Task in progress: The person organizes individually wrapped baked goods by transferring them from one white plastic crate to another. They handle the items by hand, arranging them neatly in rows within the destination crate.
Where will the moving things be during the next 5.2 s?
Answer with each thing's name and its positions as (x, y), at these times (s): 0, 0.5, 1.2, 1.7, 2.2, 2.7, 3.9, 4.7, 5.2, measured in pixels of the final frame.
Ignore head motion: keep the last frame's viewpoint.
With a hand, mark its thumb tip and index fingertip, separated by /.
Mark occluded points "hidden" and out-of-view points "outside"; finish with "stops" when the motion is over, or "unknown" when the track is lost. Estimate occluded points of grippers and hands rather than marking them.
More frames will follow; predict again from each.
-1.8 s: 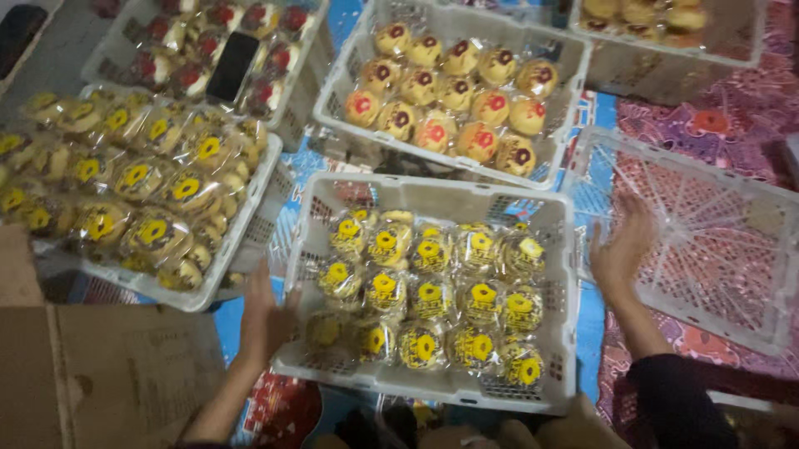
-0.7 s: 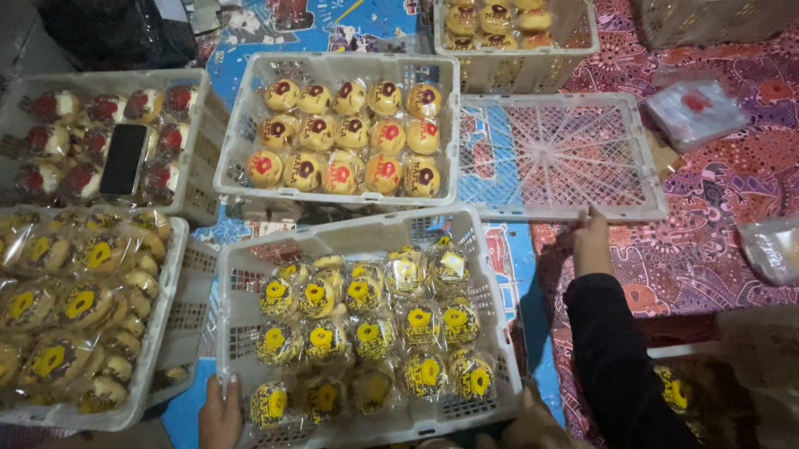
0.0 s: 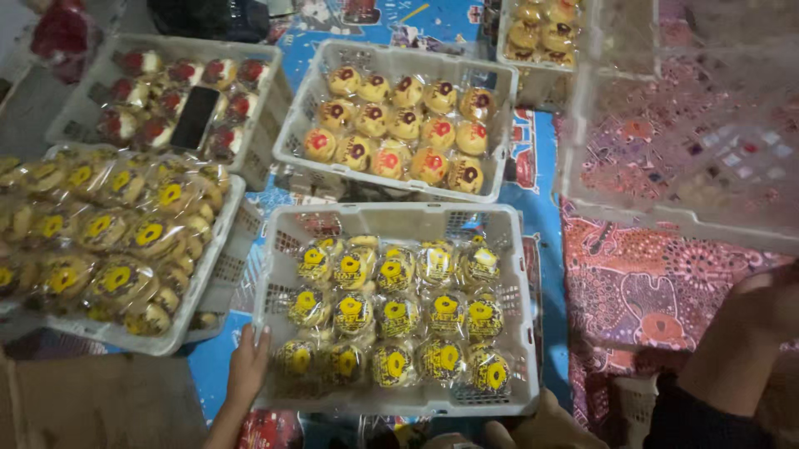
white crate filled with yellow-label donuts: (397, 312) (400, 309) (492, 314) (513, 304) (562, 270) hidden hidden hidden hidden
white lattice crate lid: (712, 118) (410, 325) (459, 311) (491, 326) (569, 265) hidden hidden hidden hidden
left hand: (266, 330)/(260, 331) (237, 327)/(264, 320) (376, 365)/(356, 334) (413, 371)/(394, 343) (495, 314)/(484, 297) (475, 262)/(471, 266) outside outside outside
right hand: (744, 189)/(763, 173) (504, 252)/(511, 237) (582, 232)/(592, 216) unknown

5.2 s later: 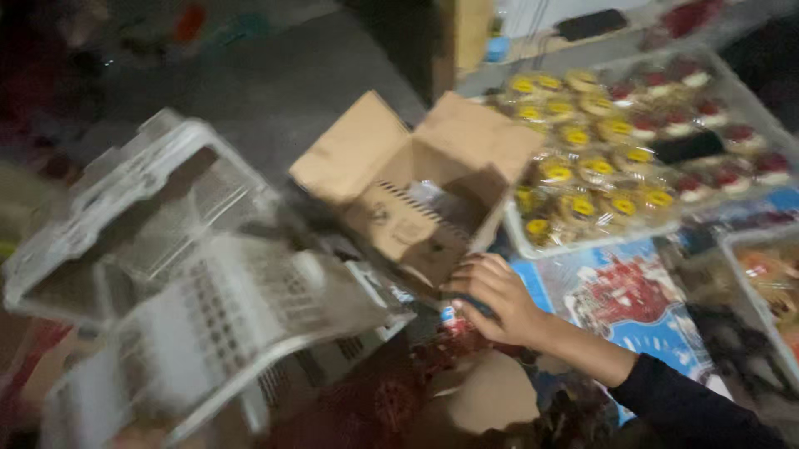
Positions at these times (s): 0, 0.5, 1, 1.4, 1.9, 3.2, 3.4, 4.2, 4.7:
white perforated plastic crate: (212, 343) (305, 182) (707, 268) (673, 401) (581, 363) (580, 345) stops
open cardboard box: (418, 193) (418, 193) (418, 193) (418, 193) (440, 156) (531, 132) stops
wrapped yellow-label donut: (657, 198) (657, 198) (657, 198) (657, 198) (657, 198) (676, 189) (730, 176) (707, 381) (698, 377)
wrapped yellow-label donut: (579, 207) (579, 207) (579, 207) (579, 207) (579, 207) (602, 184) (608, 193) (612, 218) (702, 307)
left hand: (360, 307)/(367, 286) (397, 225)/(389, 203) (475, 221)/(458, 188) (507, 327)/(502, 321) (461, 245)/(476, 221) (594, 196)/(578, 169) (602, 205)/(578, 172) (603, 222)/(571, 206) (701, 315)/(688, 296)
right hand: (453, 303)/(444, 287) (470, 319)/(475, 265) outside outside (705, 324)/(719, 312) (649, 188)/(663, 195) (679, 191)/(710, 176) (674, 379)/(682, 355) (659, 399)/(649, 377)

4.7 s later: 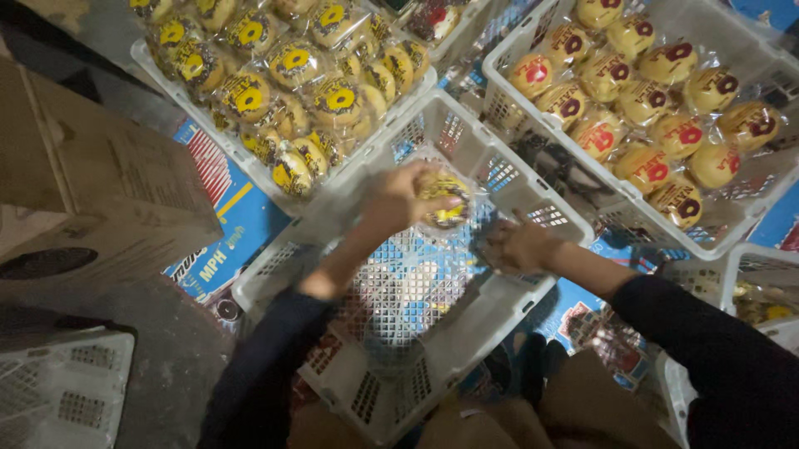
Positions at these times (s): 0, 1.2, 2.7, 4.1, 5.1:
wrapped yellow-label donut: (340, 102) (340, 102) (480, 195) hidden hidden
wrapped yellow-label donut: (332, 17) (332, 17) (332, 17) (448, 129) (416, 162)
left hand: (455, 199)/(445, 178) (463, 230)/(470, 215) (469, 211)/(467, 176) (308, 69)/(258, 12) (421, 182)/(400, 159)
right hand: (497, 264)/(484, 246) (500, 267)/(463, 228) (510, 252)/(508, 238) (448, 120)/(458, 57) (468, 266)/(456, 260)

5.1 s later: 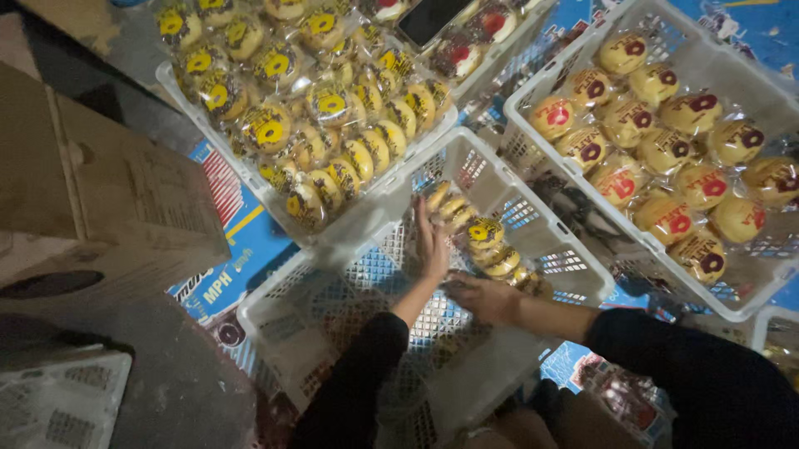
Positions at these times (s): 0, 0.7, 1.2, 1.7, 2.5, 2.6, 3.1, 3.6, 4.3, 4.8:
wrapped yellow-label donut: (437, 197) (455, 189) (457, 187) (459, 189) (463, 182) stops
bunch of wrapped donuts: (418, 106) (418, 106) (418, 106) (418, 106) (418, 106) (418, 106) (412, 120) (412, 119) (514, 273) (501, 277)
left hand: (441, 217)/(421, 193) (478, 233)/(449, 193) (471, 204)/(445, 180) (462, 222)/(443, 187) (327, 179)/(377, 146) (312, 196)/(371, 146) (299, 206)/(374, 146) (314, 205)/(374, 142) (493, 273)/(488, 252) (489, 291)/(493, 259)
right hand: (484, 303)/(471, 295) (512, 256)/(509, 247) (485, 260)/(493, 226) (498, 239)/(504, 231) (379, 135)/(402, 71) (383, 135)/(403, 75) (383, 141)/(400, 92) (388, 139)/(408, 84) (488, 312)/(480, 300) (499, 327)/(487, 316)

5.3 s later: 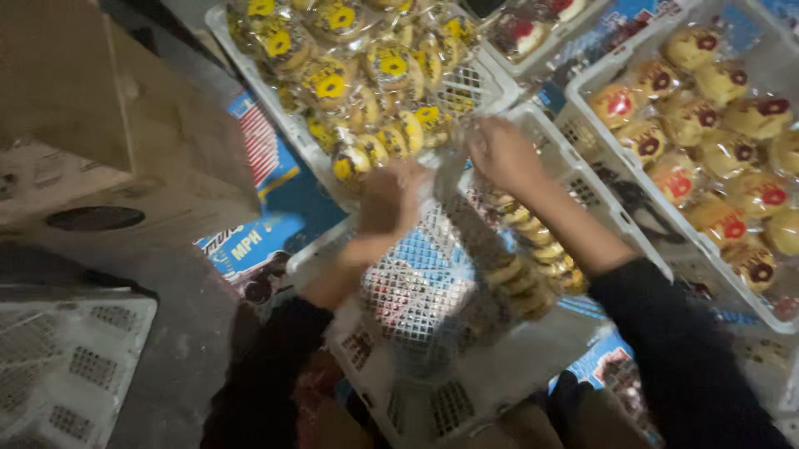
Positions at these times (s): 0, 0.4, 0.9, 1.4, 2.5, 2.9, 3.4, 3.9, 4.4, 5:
row of wrapped donuts: (381, 143) (388, 136) (392, 150) (495, 227) (487, 211) stops
wrapped yellow-label donut: (328, 84) (328, 84) (328, 84) (328, 84) (328, 84) (330, 73) (358, 131) (383, 144) stops
wrapped yellow-label donut: (391, 65) (391, 65) (391, 65) (391, 65) (391, 65) (389, 47) (437, 126) (431, 120) stops
bunch of wrapped donuts: hidden hidden hidden hidden (442, 45) (442, 45) (442, 45) (437, 38) (416, 49) (417, 47)
left hand: (422, 192)/(429, 172) (366, 153)/(338, 142) (374, 172)/(345, 139) (475, 230)/(473, 195) (486, 221)/(461, 194) (347, 106)/(312, 46) (371, 152)/(367, 124) (332, 89)/(379, 68) (341, 119)/(407, 70) (335, 125)/(389, 73)
right hand: (469, 144)/(476, 124) (425, 104)/(415, 99) (436, 132)/(425, 126) (512, 243)/(513, 232) (510, 250)/(503, 237) (384, 59)/(413, 27) (439, 115)/(456, 108) (439, 24)/outside (407, 71)/outside (409, 64)/outside

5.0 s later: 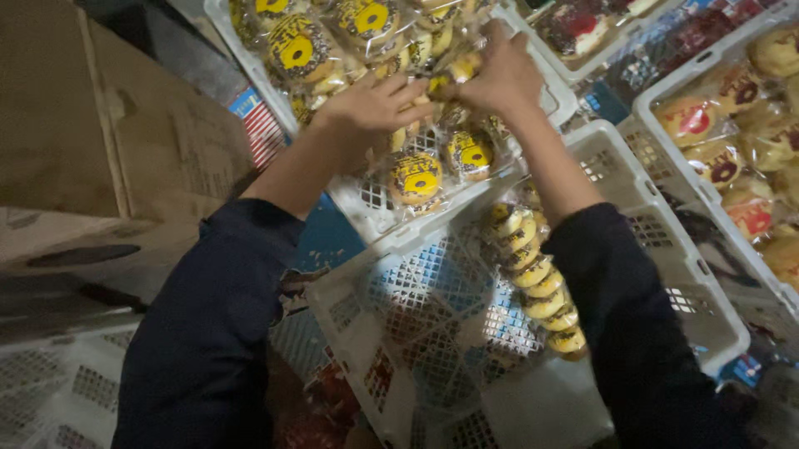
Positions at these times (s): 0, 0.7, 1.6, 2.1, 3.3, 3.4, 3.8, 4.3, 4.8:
bunch of wrapped donuts: (459, 72) (505, 358) (503, 356) (519, 383) (519, 383) (519, 383) (520, 342) (531, 374) (508, 358)
bunch of wrapped donuts: (393, 125) (403, 135) (396, 132) (485, 293) (483, 294) (479, 292) (482, 295) (476, 288) (472, 287)
left hand: (362, 160)/(429, 106) (374, 159)/(433, 142) (366, 182)/(416, 168) (462, 323)/(493, 341) (493, 337)/(502, 271) (482, 329)/(504, 270) (498, 337)/(487, 267) (486, 322)/(485, 268) (462, 288)/(424, 256)
right hand: (451, 94)/(505, 17) (514, 354)/(522, 343) (496, 397)/(486, 345) outside/(584, 420) (526, 345)/(504, 330) (528, 348)/(506, 331) (515, 393)/(509, 379) (530, 350)/(500, 328) (510, 396)/(498, 377)

